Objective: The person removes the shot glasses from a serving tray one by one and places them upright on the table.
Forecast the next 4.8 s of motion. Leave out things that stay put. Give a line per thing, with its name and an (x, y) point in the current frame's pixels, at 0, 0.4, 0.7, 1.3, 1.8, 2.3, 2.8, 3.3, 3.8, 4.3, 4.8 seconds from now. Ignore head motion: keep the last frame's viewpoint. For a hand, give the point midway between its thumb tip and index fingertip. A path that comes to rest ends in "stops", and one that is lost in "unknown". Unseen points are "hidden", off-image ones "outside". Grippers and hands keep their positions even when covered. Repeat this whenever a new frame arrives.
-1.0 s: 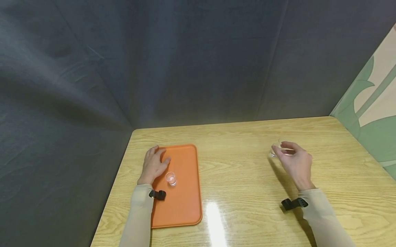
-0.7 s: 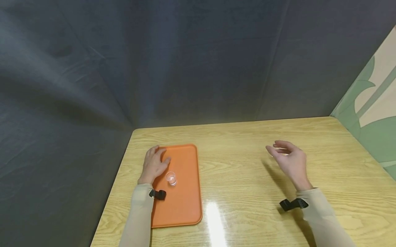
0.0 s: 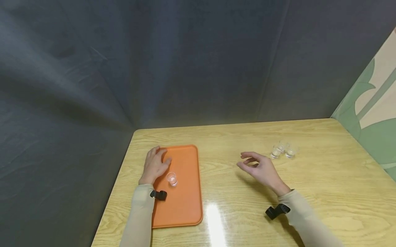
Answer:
clear shot glass: (173, 180) (173, 180) (173, 180) (173, 180) (173, 180) (172, 179) (172, 179) (173, 178) (177, 176) (185, 174) (194, 172)
right hand: (244, 159) (225, 167) (212, 170) (190, 177) (179, 180) (176, 180) (176, 179) (177, 178) (181, 176) (189, 171) (197, 169)

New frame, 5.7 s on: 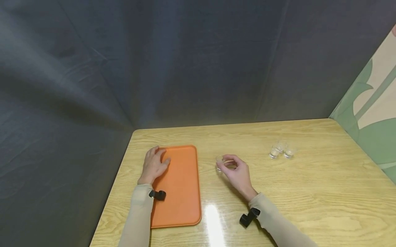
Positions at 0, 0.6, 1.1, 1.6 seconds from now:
clear shot glass: (220, 165) (238, 161) (258, 159) (277, 157)
right hand: (225, 161) (244, 157) (264, 156) (285, 154)

